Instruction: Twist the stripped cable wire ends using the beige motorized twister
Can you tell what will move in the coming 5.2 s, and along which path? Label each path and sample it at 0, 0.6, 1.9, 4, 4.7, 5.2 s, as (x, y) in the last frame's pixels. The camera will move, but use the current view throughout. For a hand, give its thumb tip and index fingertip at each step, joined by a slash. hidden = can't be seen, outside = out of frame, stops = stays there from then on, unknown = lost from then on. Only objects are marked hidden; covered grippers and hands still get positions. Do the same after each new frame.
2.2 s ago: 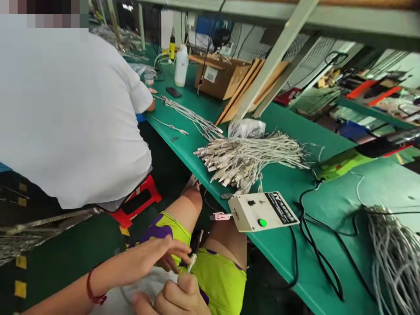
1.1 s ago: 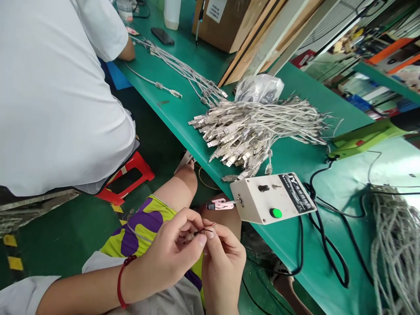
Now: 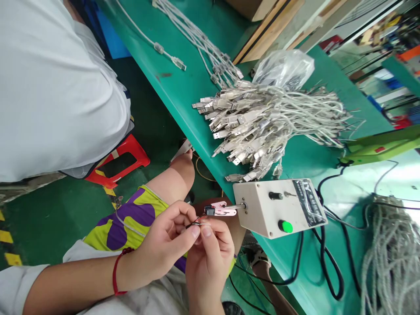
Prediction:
grey USB cable: (192, 226) (193, 243) (181, 223) (186, 212) (190, 239) (186, 240)
left hand: (203, 223)/(195, 224) (203, 251)/(192, 245) (188, 224)/(188, 227) (188, 212)/(181, 219) (201, 242)/(197, 241) (196, 242)/(198, 243)
right hand: (205, 222)/(201, 227) (208, 234)/(200, 240) unknown

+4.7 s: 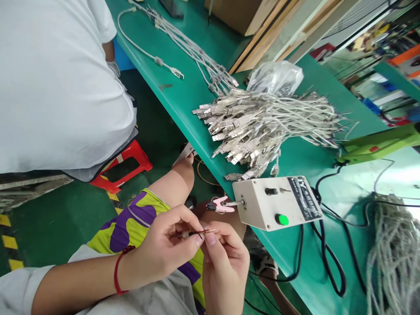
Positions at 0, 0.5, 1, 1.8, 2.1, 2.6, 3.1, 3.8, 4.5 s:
grey USB cable: (194, 233) (189, 233) (185, 217) (185, 209) (187, 209) (190, 210) (190, 209) (194, 228) (190, 234)
left hand: (203, 234)/(200, 234) (198, 236)/(201, 236) (197, 217)/(196, 217) (195, 207)/(195, 207) (194, 209)/(198, 208) (199, 210)/(202, 211) (199, 207)/(197, 210) (201, 227)/(198, 229) (201, 236)/(202, 238)
right hand: (206, 229)/(201, 230) (204, 225)/(199, 231) (236, 201)/(216, 189) (235, 199)/(217, 192) (233, 198)/(217, 192) (234, 198)/(213, 196) unknown

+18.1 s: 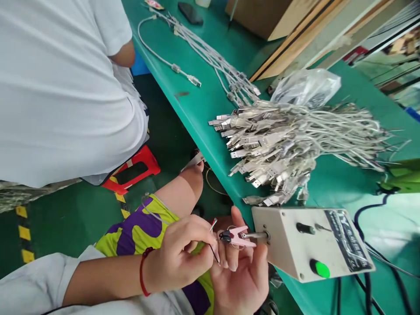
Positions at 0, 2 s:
grey USB cable: (205, 238) (187, 283)
pink twister clip: (237, 237) (238, 247)
left hand: (209, 240)/(213, 246) (198, 283)/(201, 296)

